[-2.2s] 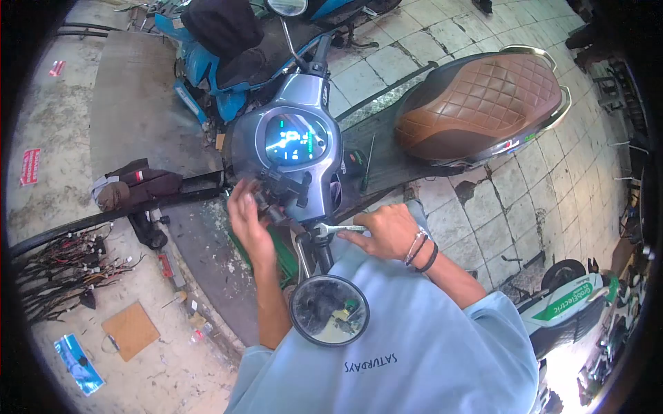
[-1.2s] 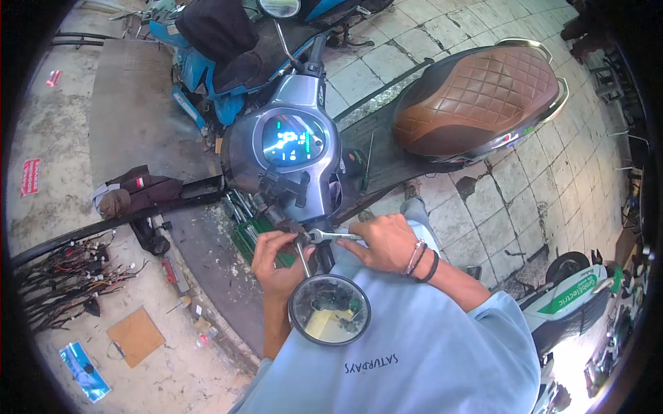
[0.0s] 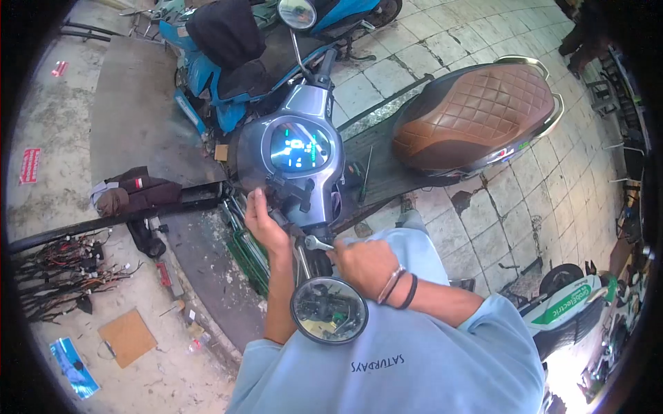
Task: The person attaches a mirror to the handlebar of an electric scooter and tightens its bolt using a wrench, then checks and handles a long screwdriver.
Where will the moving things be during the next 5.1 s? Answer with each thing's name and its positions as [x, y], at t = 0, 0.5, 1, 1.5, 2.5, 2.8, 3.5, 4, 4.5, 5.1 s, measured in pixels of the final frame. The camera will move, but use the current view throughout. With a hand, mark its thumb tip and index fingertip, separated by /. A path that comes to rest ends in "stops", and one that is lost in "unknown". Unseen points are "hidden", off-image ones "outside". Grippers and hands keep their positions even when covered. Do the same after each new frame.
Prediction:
silver wrench: [331, 248] [332, 245] [328, 246] [326, 243] [329, 229] [323, 232] [317, 243] [353, 274] [309, 298] [336, 181]
round mirror with chrome stem: [328, 310] [328, 310] [328, 310] [328, 310] [328, 310] [328, 310] [328, 310] [328, 310] [279, 310] [371, 320]
black phone holder: [290, 194] [289, 192] [290, 192] [287, 191] [295, 182] [297, 183] [298, 184] [297, 183] [304, 184] [305, 192]
left hand: [254, 189]/[267, 184] [269, 188]/[275, 193] [269, 190]/[274, 193] [266, 190]/[273, 193] [282, 172]/[289, 174] [281, 169]/[289, 176] [279, 167]/[289, 177] [283, 167]/[292, 172] [294, 168]/[300, 171] [280, 162]/[298, 165]
right hand: [333, 254]/[344, 249] [333, 252]/[341, 241] [336, 256]/[334, 240] [346, 259]/[318, 238] [333, 237]/[331, 225] [324, 237]/[323, 225] [317, 251]/[321, 241] [334, 297]/[333, 270] [294, 333]/[299, 303] [319, 228]/[322, 163]

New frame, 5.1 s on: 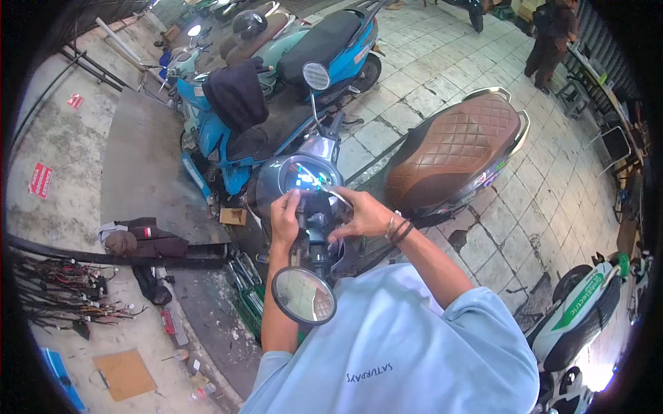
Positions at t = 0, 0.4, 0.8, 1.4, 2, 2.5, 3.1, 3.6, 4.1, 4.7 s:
silver wrench: [342, 199] [338, 204] [378, 199] [395, 207] [383, 254] [369, 261] [365, 256] [361, 251] [367, 252] [363, 248]
black phone holder: [318, 210] [318, 211] [317, 223] [317, 223] [342, 218] stops
silver scooter handlebar with lit display: [310, 178] [310, 178] [309, 182] [312, 193] stops
left hand: [297, 188]/[310, 192] [295, 190]/[306, 192] [271, 246]/[272, 236] [319, 253]/[313, 241] [319, 209]/[329, 208] [315, 211]/[327, 211] [311, 212]/[323, 211] [321, 219]/[324, 208] [322, 216]/[324, 212] [317, 211]/[328, 212]
right hand: [331, 237]/[330, 188] [319, 233]/[335, 201] [354, 215]/[362, 190] [378, 214]/[380, 200] [381, 260]/[378, 253] [371, 264]/[367, 261] [367, 257]/[370, 256] [363, 251]/[371, 254] [373, 253]/[369, 254] [372, 245]/[372, 248]

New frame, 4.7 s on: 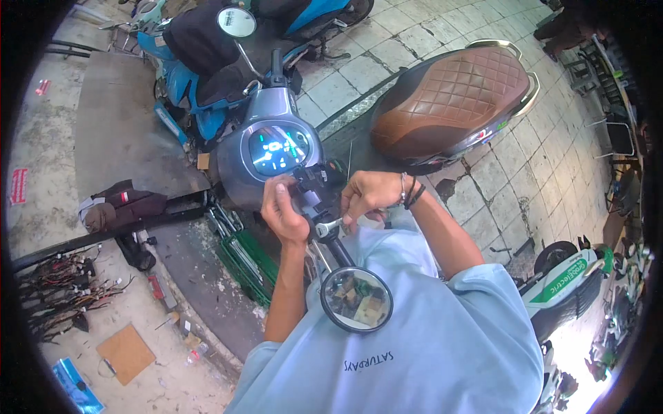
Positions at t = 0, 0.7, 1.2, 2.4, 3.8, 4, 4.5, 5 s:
silver wrench: [338, 221] [333, 222] [333, 225] [337, 229] [340, 234] [340, 236] [342, 228] [345, 227]
black phone holder: [314, 182] [314, 183] [313, 183] [313, 186] [306, 189] [308, 187] [307, 191] [303, 196]
left hand: [281, 182]/[296, 180] [279, 182]/[291, 179] [278, 183]/[293, 181] [282, 185]/[294, 182] [284, 187]/[276, 189] [282, 185]/[274, 186] [289, 215]/[275, 190] [331, 250]/[306, 231]
right hand: [349, 220]/[349, 221] [341, 219]/[351, 212] [340, 223]/[352, 220] [342, 225]/[358, 223] [343, 232]/[355, 238] [344, 233]/[355, 237] [346, 229]/[356, 234] [348, 225]/[360, 231]

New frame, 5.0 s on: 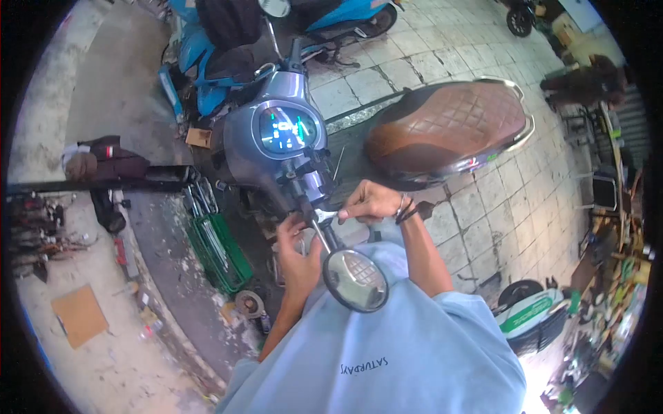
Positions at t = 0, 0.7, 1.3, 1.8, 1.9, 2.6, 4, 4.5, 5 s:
silver wrench: [337, 214] [352, 176] [387, 167] [366, 190] [370, 182] [297, 42] [272, 44] [289, 51] [324, 120]
silver scooter handlebar with lit display: [287, 129] [282, 131] [284, 126] [282, 128] [286, 124] [280, 134] [276, 136] [275, 138] [270, 154]
left hand: [319, 236]/[297, 213] [318, 228]/[301, 225] [308, 239]/[298, 223] [310, 236]/[296, 226] [298, 234]/[283, 221] [332, 220]/[298, 224] [334, 210]/[307, 219] [337, 210]/[311, 221] [304, 258]/[295, 263]
right hand: [341, 212]/[350, 222] [373, 171]/[370, 175] [391, 169]/[398, 176] [371, 194]/[384, 199] [374, 186]/[385, 190] [288, 42]/[294, 49] [266, 41]/[269, 46] [283, 44]/[287, 47] [373, 205]/[377, 201]

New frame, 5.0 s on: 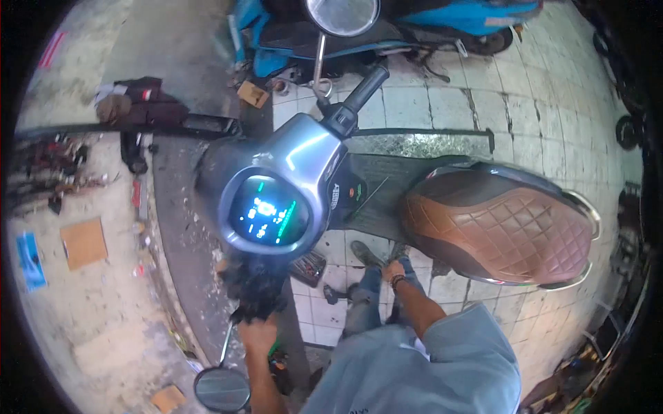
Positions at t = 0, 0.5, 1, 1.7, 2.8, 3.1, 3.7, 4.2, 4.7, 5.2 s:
silver wrench: [366, 159] [379, 192] stops
long green-handled screwdriver: [367, 201] [367, 201] [367, 201] [357, 209] [337, 231] [339, 232] stops
left hand: [269, 315]/[261, 312] [209, 311]/[192, 293] [213, 288]/[190, 268] [232, 288]/[217, 273] [298, 245]/[309, 234] [301, 243]/[301, 230] [303, 250]/[313, 242] [300, 250]/[310, 240] [302, 252]/[315, 241] [302, 245]/[312, 233]
right hand: [382, 262]/[390, 257] [369, 211]/[381, 201] [354, 223]/[356, 222] [345, 221]/[348, 220] [359, 277]/[358, 259] [359, 277]/[359, 259] [353, 277]/[348, 254] [370, 283]/[369, 265] [369, 288]/[378, 264] [364, 296]/[368, 274]

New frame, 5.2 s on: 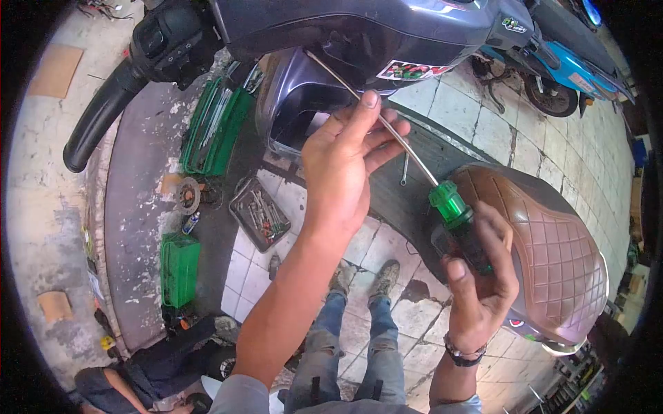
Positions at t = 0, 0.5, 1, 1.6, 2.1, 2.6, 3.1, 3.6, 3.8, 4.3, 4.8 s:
long green-handled screwdriver: [405, 147] [397, 152] [397, 156] [422, 207] [445, 290] [452, 261] [516, 101] [482, 44] [482, 42] [468, 48] [461, 60]
silver scooter handlebar with lit display: [329, 12] [329, 12] [329, 12] [329, 12] [329, 12] [329, 12] outside outside outside outside outside
left hand: [362, 99]/[377, 104] [354, 97]/[375, 100] [360, 102]/[368, 105] [329, 96]/[352, 95] [381, 178]/[377, 178] [144, 174]/[137, 138] [126, 173]/[125, 104] [299, 312]/[248, 291] [338, 313]/[292, 315] [364, 304]/[321, 304] [358, 303]/[314, 299]
right hand: [453, 258]/[472, 214] [447, 257]/[487, 209] [443, 257]/[463, 219] [475, 295]/[483, 264] [460, 324]/[464, 316] [479, 308]/[476, 297] [548, 115]/[538, 108] [525, 68]/[518, 66] [514, 68]/[514, 61] [508, 83]/[508, 60] [504, 91]/[493, 74]

